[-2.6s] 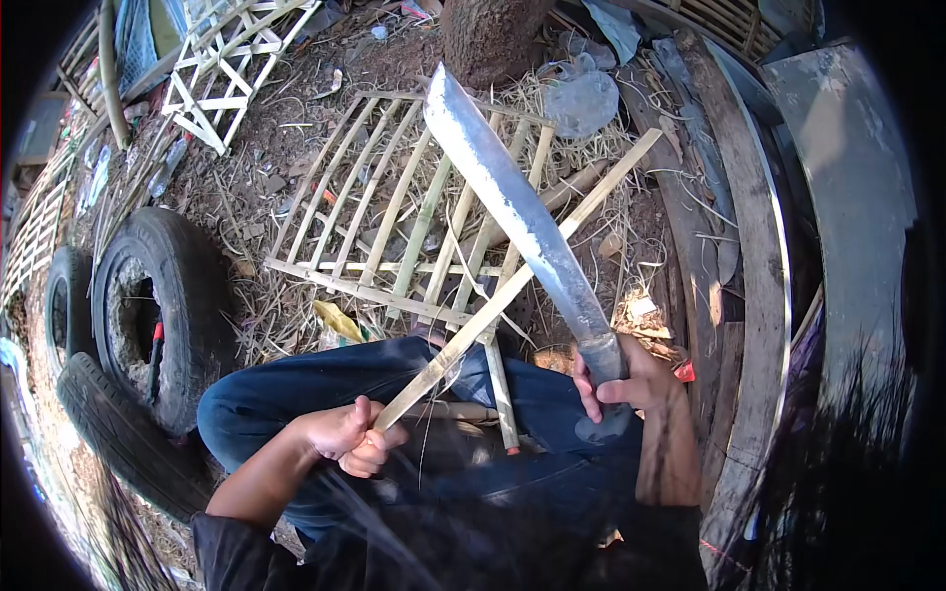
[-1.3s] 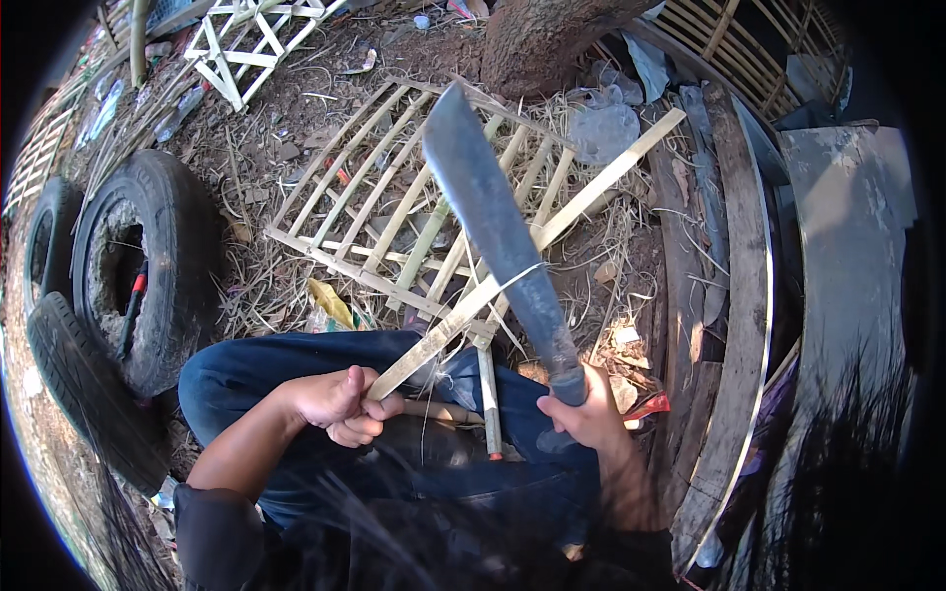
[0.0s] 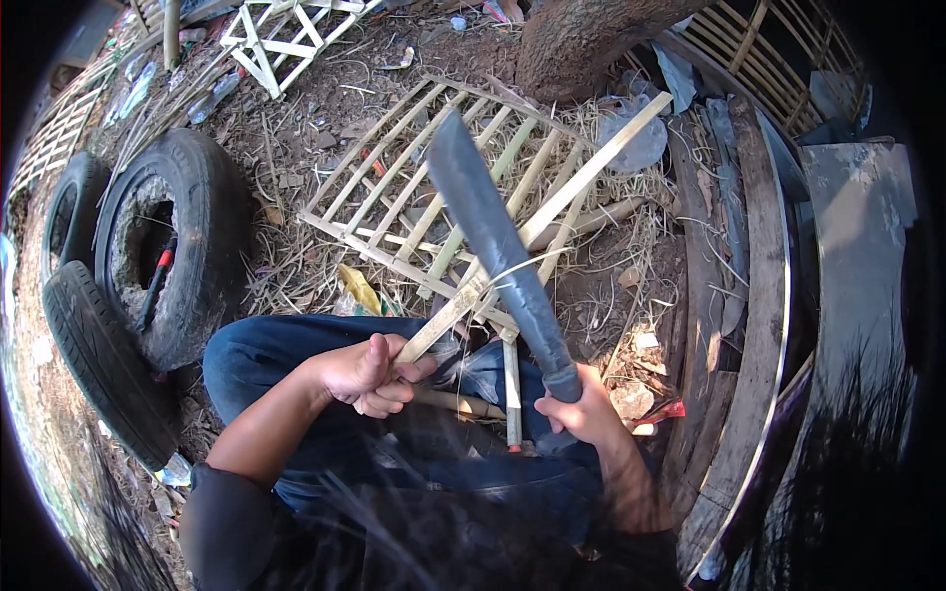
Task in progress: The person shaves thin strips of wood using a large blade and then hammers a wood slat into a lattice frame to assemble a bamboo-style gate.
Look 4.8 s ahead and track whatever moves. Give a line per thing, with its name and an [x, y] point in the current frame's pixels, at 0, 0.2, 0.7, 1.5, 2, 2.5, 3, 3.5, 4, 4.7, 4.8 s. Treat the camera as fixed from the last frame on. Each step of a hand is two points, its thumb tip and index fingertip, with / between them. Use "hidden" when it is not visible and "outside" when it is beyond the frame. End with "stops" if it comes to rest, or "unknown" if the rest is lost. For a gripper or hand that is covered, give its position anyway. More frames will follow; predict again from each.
machete with dark handle: [510, 266] [493, 287] [480, 292] [488, 284] [472, 289] [458, 308] [452, 299] [576, 248] [600, 258] [603, 260] [618, 255]
loose bamboo slat: [525, 236] [512, 243] [507, 240] [498, 247] [493, 246] [486, 250] [483, 249] [541, 282] [473, 237] [409, 240] [425, 251]
left hand: [370, 330]/[393, 375] [364, 336]/[387, 377] [357, 333]/[389, 377] [353, 335]/[395, 372] [347, 333]/[396, 368] [351, 337]/[396, 365] [353, 330]/[401, 363] [463, 396]/[487, 402] [479, 397]/[498, 372] [507, 365]/[522, 313] [508, 371]/[510, 337]
right hand: [537, 403]/[548, 394] [530, 418]/[539, 406] [515, 424]/[527, 412] [512, 420]/[522, 410] [506, 420]/[519, 408] [500, 427]/[511, 419] [502, 412]/[514, 406] [527, 360]/[526, 336] [543, 351]/[550, 345] [540, 360]/[544, 355] [558, 352]/[561, 351]

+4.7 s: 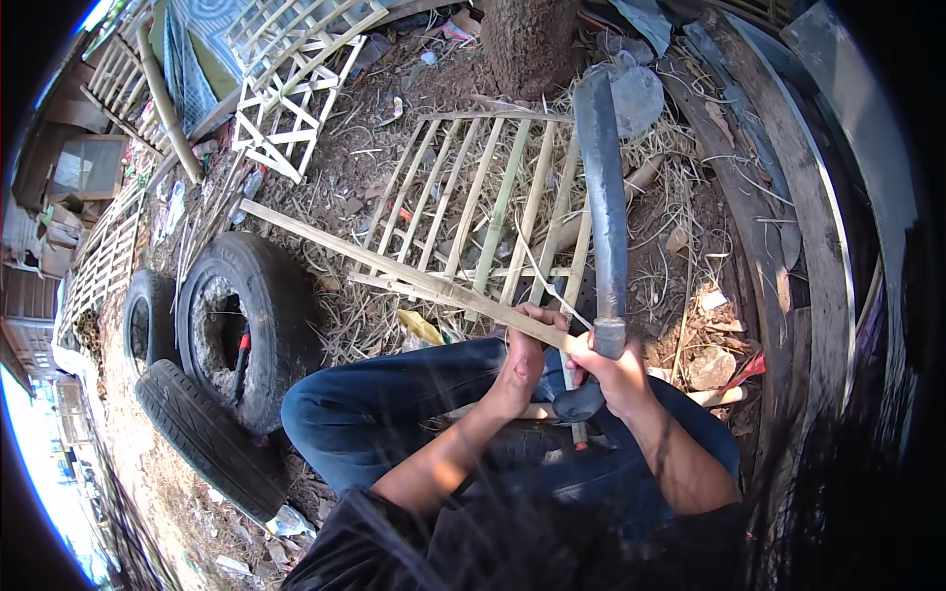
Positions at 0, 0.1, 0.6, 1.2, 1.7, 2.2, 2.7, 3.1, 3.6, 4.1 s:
machete with dark handle: [609, 236] [623, 227] [633, 196] [694, 164] [514, 338] [544, 319] [553, 294] [588, 260] [588, 260] [597, 248]
loose bamboo slat: [418, 278] [440, 282] [476, 319] [487, 303] [567, 256] [580, 257] [574, 240] [586, 253] [622, 261] [598, 274]
left hand: [524, 366]/[544, 313] [539, 371]/[544, 338] [393, 266]/[397, 258] [455, 379]/[434, 359] [540, 354]/[529, 330] [566, 366]/[532, 329] [555, 370]/[524, 357] [541, 363]/[508, 352] [562, 366]/[530, 354] [548, 376]/[517, 360]
right hand: [574, 353]/[580, 347] [590, 341]/[595, 339] [619, 341]/[628, 331] [680, 283]/[689, 270] [581, 367]/[594, 337] [619, 342]/[630, 317] [623, 329]/[643, 308] [662, 311]/[682, 293] [651, 312]/[673, 300] [669, 293]/[682, 284]

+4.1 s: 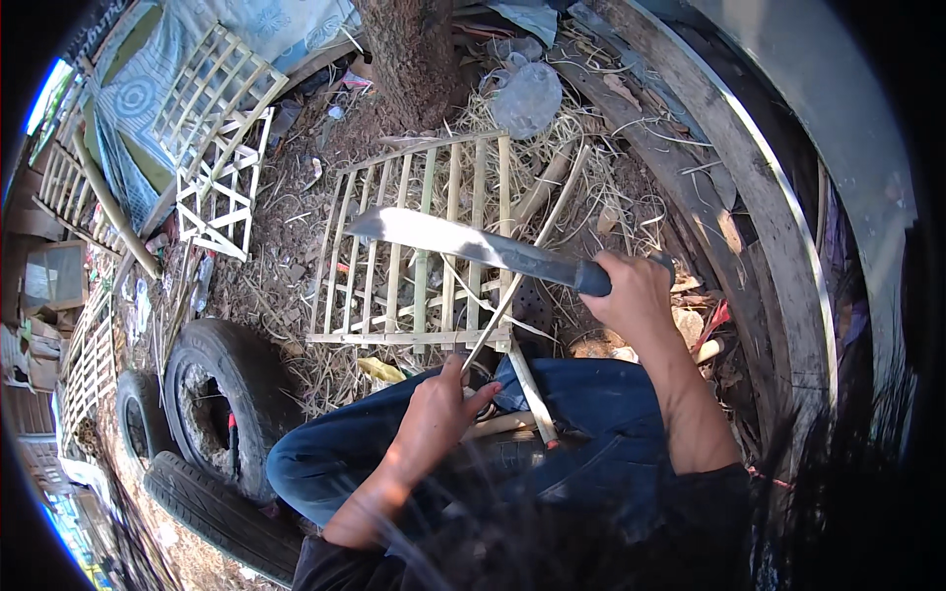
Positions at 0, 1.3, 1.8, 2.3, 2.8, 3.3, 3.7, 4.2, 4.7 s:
machete with dark handle: [510, 254] [518, 241] [611, 147] [539, 170] [565, 164] [476, 304] [517, 263] [531, 266] [702, 144]
loose bamboo slat: [517, 278] [536, 282] [512, 278] [552, 307] [551, 328] [525, 326] [525, 323] [491, 356] [417, 374]
left hand: [494, 388]/[461, 379] [515, 403]/[487, 396] [487, 394]/[456, 386] [525, 427]/[483, 394] [501, 419]/[508, 423] [439, 413]/[480, 444] [451, 405]/[477, 432] [401, 438]/[428, 465] [367, 471]/[383, 479]
right hand: [596, 275]/[606, 262] [597, 281]/[607, 271] [651, 244]/[662, 247] [574, 275]/[590, 273] [583, 279]/[602, 281] [594, 307]/[598, 285] [626, 273]/[631, 253] [637, 268]/[632, 242] [702, 239]/[709, 247]

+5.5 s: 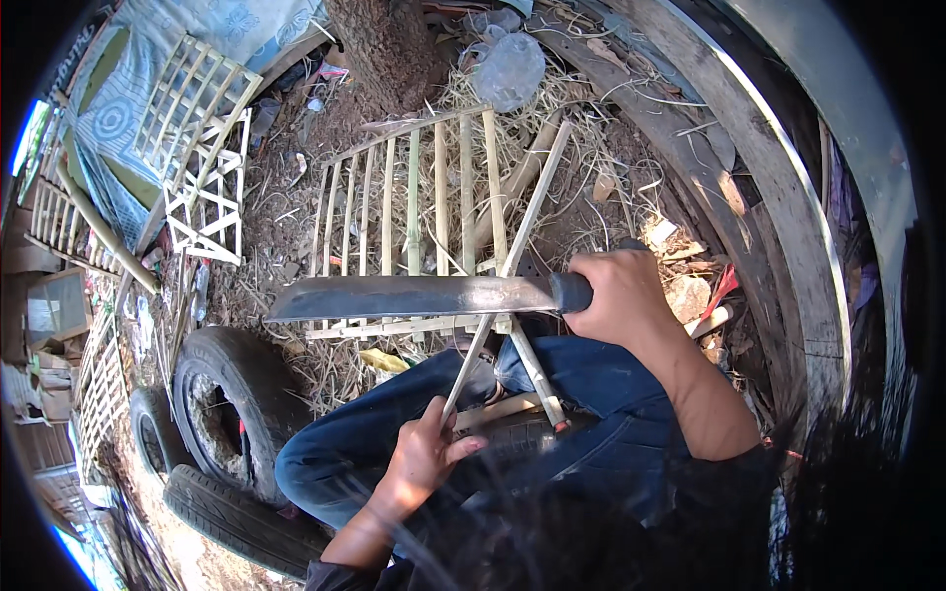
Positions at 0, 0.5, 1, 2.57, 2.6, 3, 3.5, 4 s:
machete with dark handle: [466, 295] [488, 279] [479, 265] [600, 116] [619, 111] [460, 247] [644, 119] [562, 142]
loose bamboo slat: [498, 288] [481, 319] [485, 330] [468, 294] [464, 295] [487, 282] [439, 313] [473, 294]
left hand: [486, 441]/[448, 426] [467, 465]/[438, 445] [458, 471]/[426, 447] [452, 418]/[422, 432] [444, 421]/[415, 436] [479, 403]/[441, 410] [428, 437]/[396, 447] [469, 420]/[437, 428]
right hand: [564, 309]/[575, 278] [606, 263]/[610, 237] [588, 270]/[589, 252] [657, 197]/[666, 190] [673, 189]/[683, 185] [571, 271]/[576, 256] [688, 190]/[699, 190] [632, 224]/[642, 219]

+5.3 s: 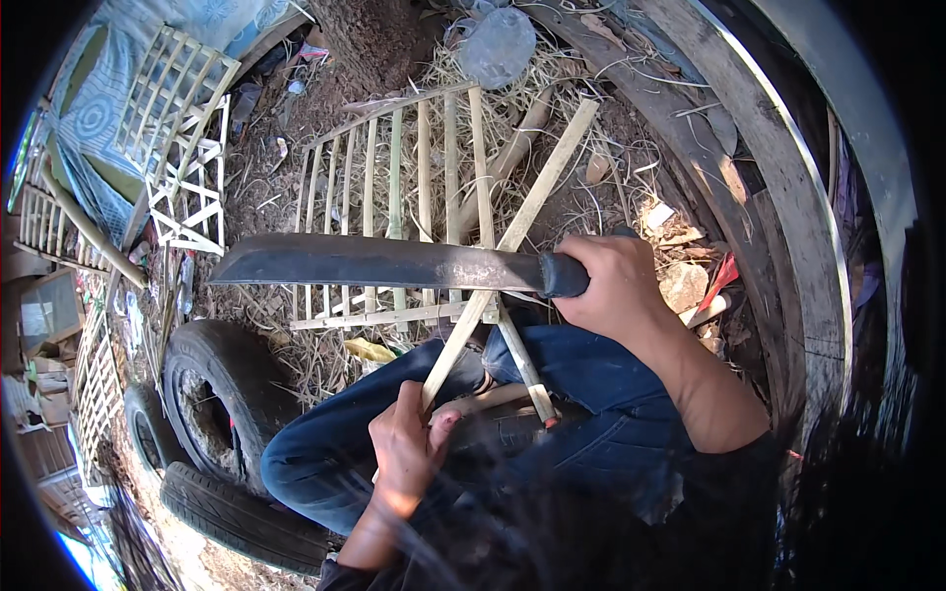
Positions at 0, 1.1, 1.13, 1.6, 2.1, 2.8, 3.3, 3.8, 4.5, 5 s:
machete with dark handle: [436, 267] [517, 124] [511, 133] [482, 160] [431, 222] [420, 337] [456, 320] [470, 217] [477, 248] [474, 136]
loose bamboo slat: [485, 288] [479, 278] [476, 278] [481, 272] [520, 252] [485, 254] [501, 257] [476, 247] [480, 300] [467, 291]
left hand: [462, 405]/[420, 411] [434, 404]/[410, 425] [436, 404]/[409, 425] [465, 414]/[434, 427] [504, 425]/[471, 417] [497, 422]/[442, 390] [453, 400]/[448, 391] [449, 397]/[435, 392] [447, 453]/[467, 412] [459, 423]/[483, 383]
right hand: [558, 280]/[562, 256] [579, 282]/[597, 280] [577, 285]/[594, 282] [558, 304]/[572, 303] [529, 354]/[535, 340] [538, 354]/[549, 318] [583, 306]/[584, 274] [615, 245]/[620, 221] [600, 252]/[603, 228] [599, 233]/[613, 220]

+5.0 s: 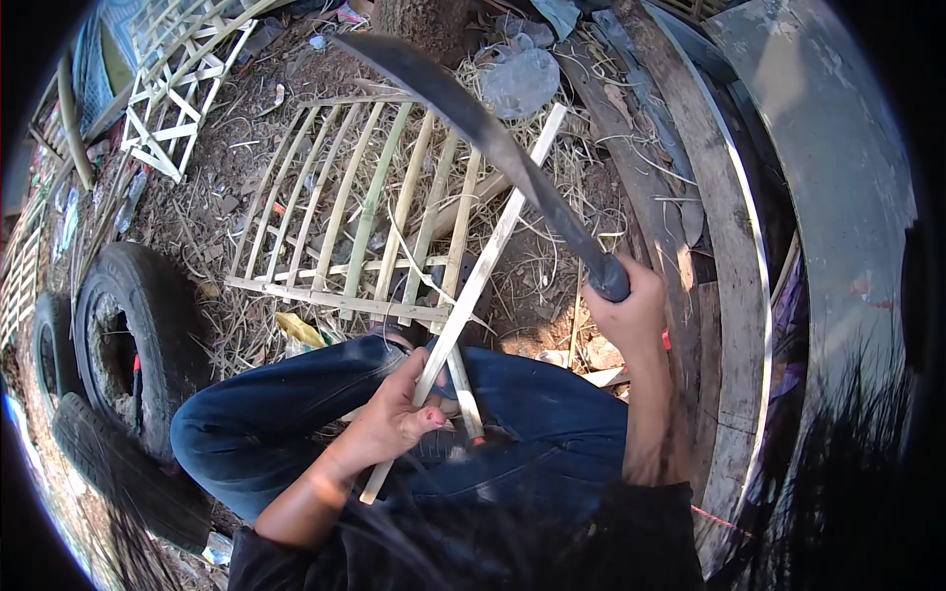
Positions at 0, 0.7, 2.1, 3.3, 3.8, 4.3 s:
machete with dark handle: [510, 158] [433, 314] [443, 291] [453, 250] [473, 220] [532, 180]
loose bamboo slat: [470, 295] [484, 290] [504, 274] [467, 299] [422, 295] [447, 304]
left hand: [442, 421]/[450, 388] [439, 421]/[454, 392] [489, 449]/[462, 391] [459, 393]/[438, 368] [428, 375]/[414, 352] [438, 390]/[438, 359]
right hand: [588, 281]/[602, 274] [543, 334]/[550, 305] [562, 328]/[573, 304] [530, 317]/[545, 296] [545, 284]/[556, 274] [588, 273]/[599, 267]

